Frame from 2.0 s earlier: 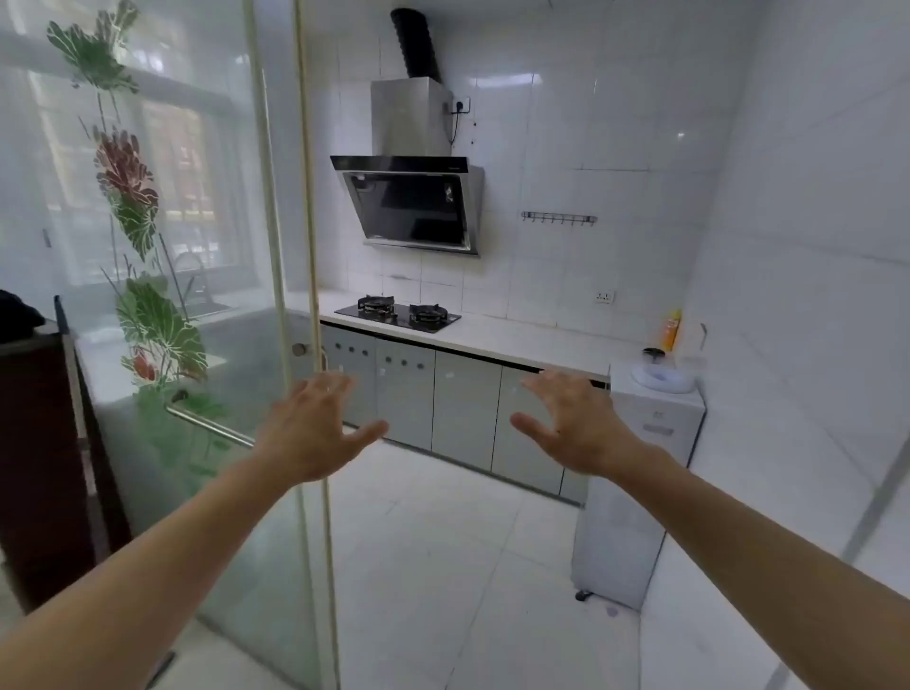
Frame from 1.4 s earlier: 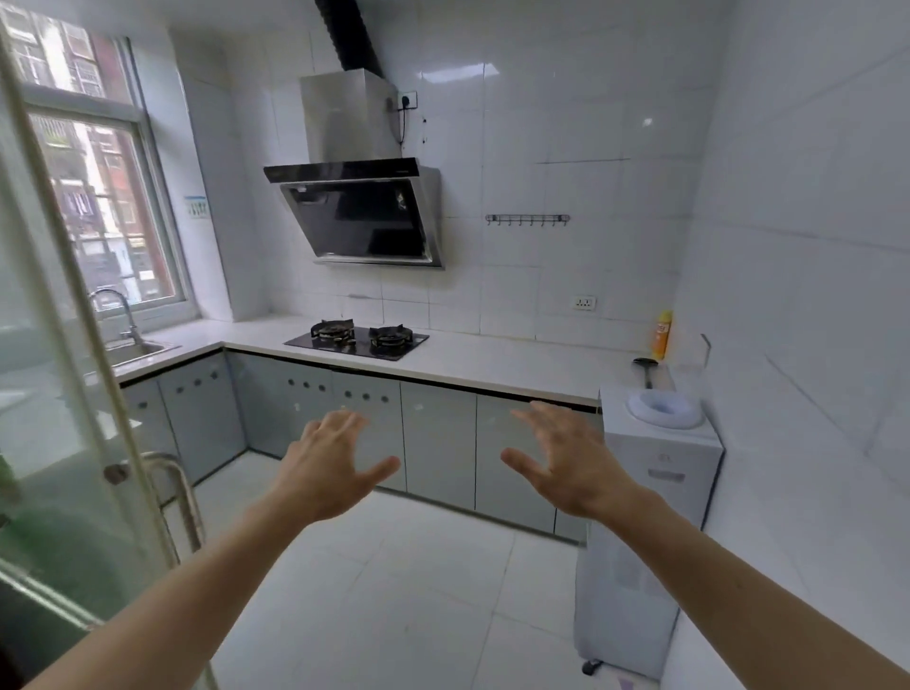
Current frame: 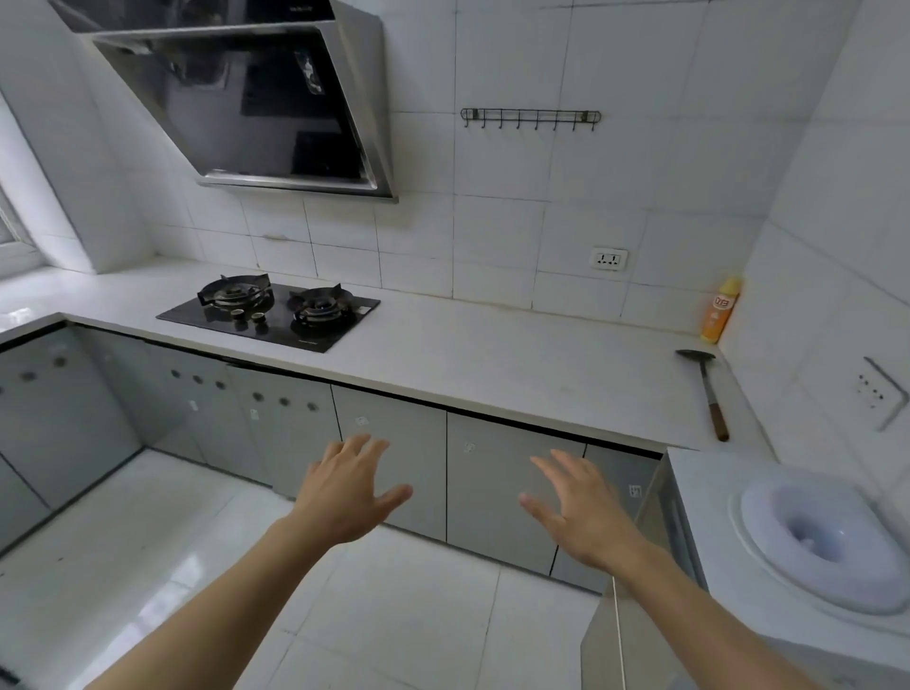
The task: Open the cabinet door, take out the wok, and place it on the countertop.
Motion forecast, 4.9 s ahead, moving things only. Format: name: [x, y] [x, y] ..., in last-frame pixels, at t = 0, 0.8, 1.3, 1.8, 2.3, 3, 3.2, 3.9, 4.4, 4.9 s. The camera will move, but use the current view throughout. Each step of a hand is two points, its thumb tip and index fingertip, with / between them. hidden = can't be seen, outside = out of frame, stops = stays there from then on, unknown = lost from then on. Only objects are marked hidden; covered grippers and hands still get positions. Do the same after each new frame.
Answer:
grey cabinet door with black edge: [506, 494] [506, 494] [506, 494] [506, 494] [506, 494] [524, 494] [523, 509] [535, 529] [559, 553] [580, 565]
left hand: [412, 483]/[386, 433] [417, 384]/[408, 365] [435, 368]/[429, 355] [422, 396]/[430, 383] [415, 402]/[426, 389] [413, 404]/[426, 390] [412, 405]/[426, 392] [458, 422]/[467, 406] [469, 420]/[479, 405] [466, 424]/[480, 406]
right hand: [529, 496]/[536, 452] [462, 384]/[481, 379] [468, 367]/[480, 376] [466, 406]/[480, 398] [483, 409]/[463, 415] [455, 417]/[455, 427] [444, 438]/[451, 443] [469, 488]/[505, 468] [520, 525]/[551, 508] [546, 534]/[585, 522]

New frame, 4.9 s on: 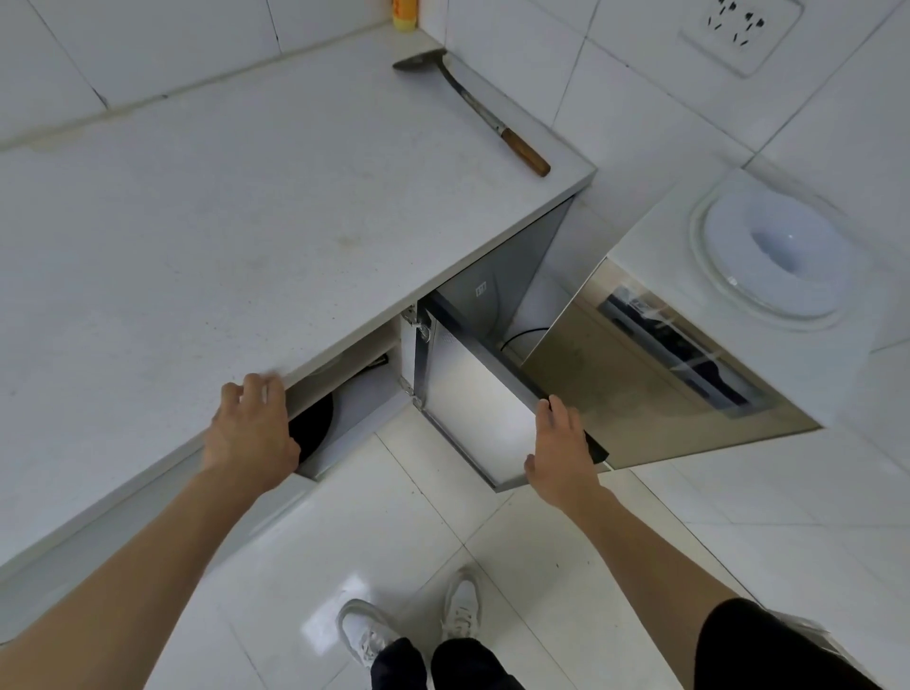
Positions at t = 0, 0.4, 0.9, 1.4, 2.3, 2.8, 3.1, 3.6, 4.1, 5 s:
grey cabinet door with black edge: [486, 398] [479, 403] [444, 416] stops
grey cabinet door with black edge: [149, 534] [149, 534] [149, 534] [149, 534] [144, 545] [132, 587] [130, 594] [102, 635] outside outside
left hand: [286, 443]/[270, 392] [286, 452]/[263, 405] [193, 484]/[158, 453] [185, 458]/[199, 458] [106, 488]/[159, 453] [217, 519]/[185, 546] [221, 570]/[180, 609] outside outside outside
right hand: [523, 455]/[542, 401] [521, 465]/[533, 409] [336, 424]/[335, 367] [246, 411]/[207, 379] [264, 420]/[213, 382] [254, 448]/[204, 411] [253, 491]/[206, 459] [207, 575]/[152, 543] [174, 604]/[123, 570] [209, 514]/[150, 480]

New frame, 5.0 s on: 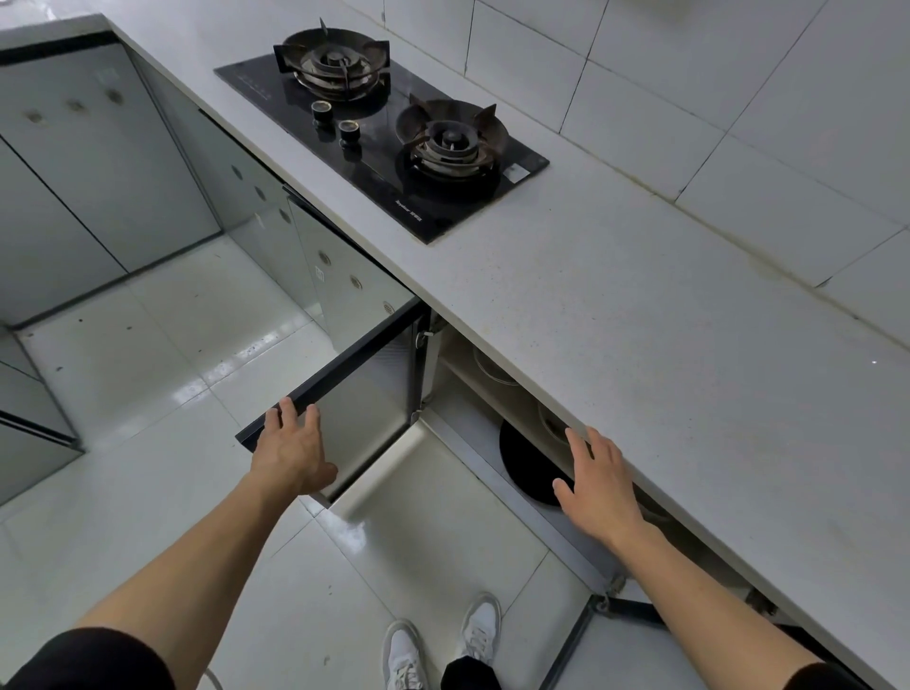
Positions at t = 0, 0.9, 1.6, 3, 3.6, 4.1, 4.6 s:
grey cabinet door with black edge: [353, 401] [414, 447] stops
black wok with long handle: [533, 462] [533, 462] [533, 462] [533, 462] [524, 475] stops
left hand: [332, 464]/[310, 404] [463, 453]/[448, 410] [512, 506]/[514, 471] [497, 498]/[515, 493] [487, 503]/[495, 493] [472, 491]/[481, 491] [470, 498]/[478, 493]
right hand: [557, 474]/[573, 425] [585, 483]/[598, 440] [584, 584]/[609, 558] [554, 532]/[578, 524] [554, 544]/[570, 526] [558, 565]/[553, 534] [558, 566]/[553, 533]

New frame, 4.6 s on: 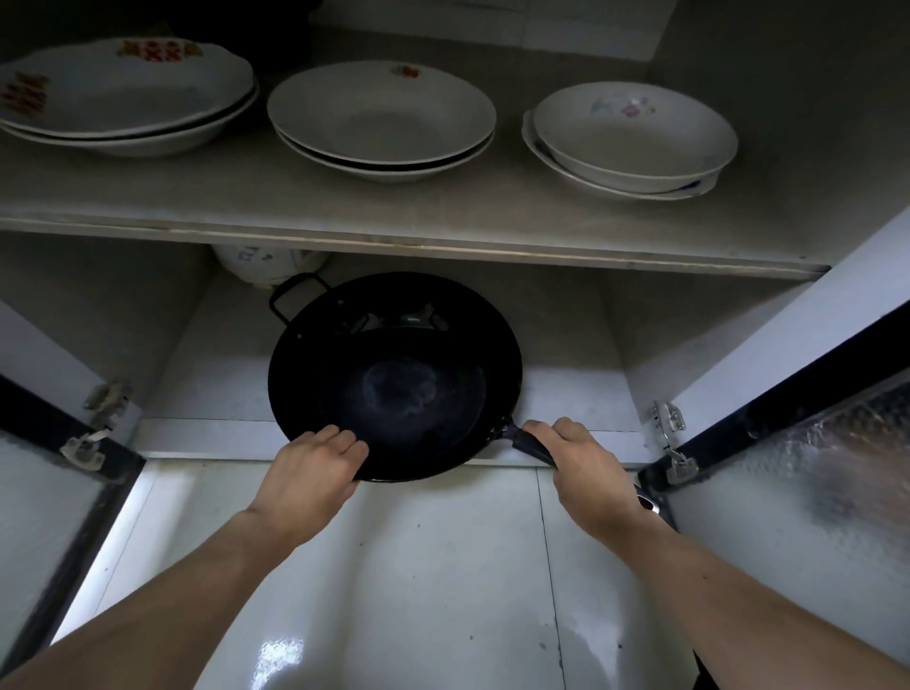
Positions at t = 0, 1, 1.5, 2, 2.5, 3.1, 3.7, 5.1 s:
black wok with long handle: [395, 376] [368, 420] hidden hidden hidden hidden hidden hidden
left hand: [336, 507]/[341, 482] [261, 640]/[262, 635] unknown
right hand: [582, 474]/[529, 428] [822, 598]/[644, 491] unknown

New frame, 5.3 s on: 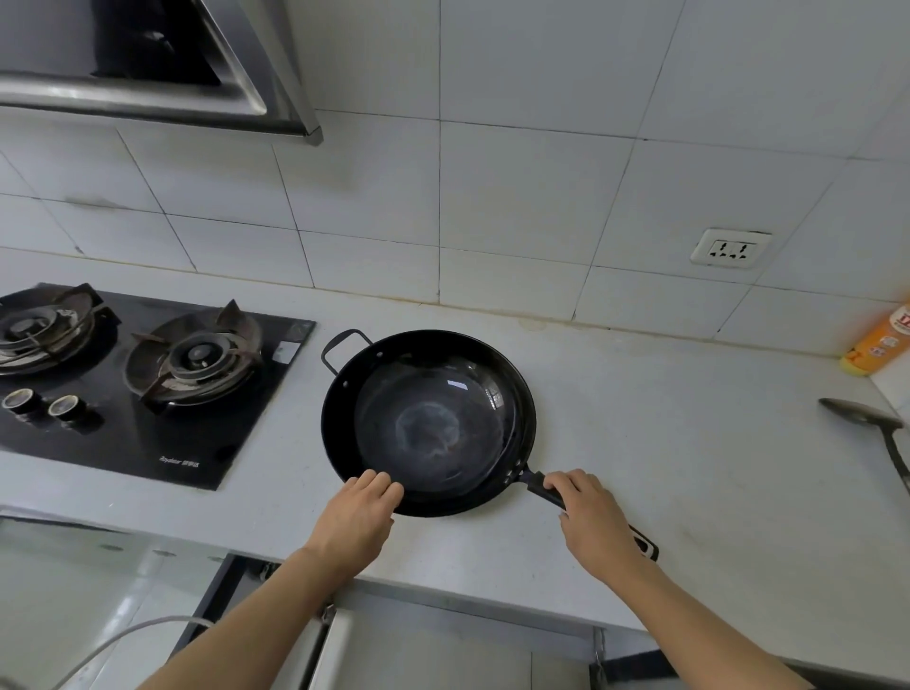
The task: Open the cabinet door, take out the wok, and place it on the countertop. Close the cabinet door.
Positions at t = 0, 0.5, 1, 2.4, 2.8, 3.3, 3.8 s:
grey cabinet door with black edge: [249, 633] [249, 633] [249, 633] outside [349, 629] [356, 596] [352, 594]
left hand: [381, 545]/[388, 521] [334, 587]/[341, 564] [218, 689]/[204, 640] outside [286, 648]/[364, 653] [330, 594]/[395, 588] [336, 578]/[383, 584]
right hand: [565, 519]/[546, 488] [503, 572]/[485, 542] [403, 646]/[398, 580] [407, 653]/[398, 578] [442, 643]/[441, 570] [463, 630]/[443, 566] [464, 638]/[443, 567]

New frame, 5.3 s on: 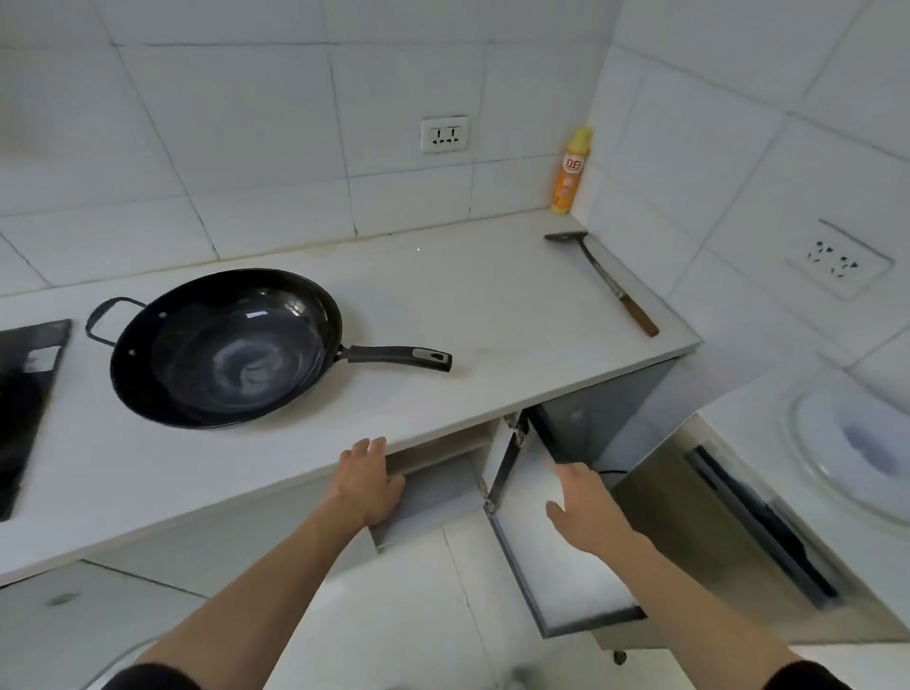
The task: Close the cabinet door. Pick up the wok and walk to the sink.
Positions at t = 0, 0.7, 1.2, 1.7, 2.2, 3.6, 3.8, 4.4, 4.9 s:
grey cabinet door with black edge: [566, 526] [556, 527] [528, 534] [484, 516] [463, 488] [438, 474] [428, 481] stops
left hand: [398, 473]/[380, 440] [438, 487]/[417, 456] [410, 487]/[396, 465] [342, 481]/[336, 450] [320, 484]/[318, 449] [317, 496]/[318, 453] [323, 490]/[317, 454] [263, 426]/[264, 401] [230, 421]/[220, 398]
right hand: [548, 498]/[555, 472] [603, 520]/[609, 518] [591, 498]/[568, 533] [506, 488]/[476, 520] [457, 455]/[433, 482] [445, 416]/[414, 443] [450, 413]/[416, 434] [363, 399]/[364, 389] [360, 344]/[361, 318]

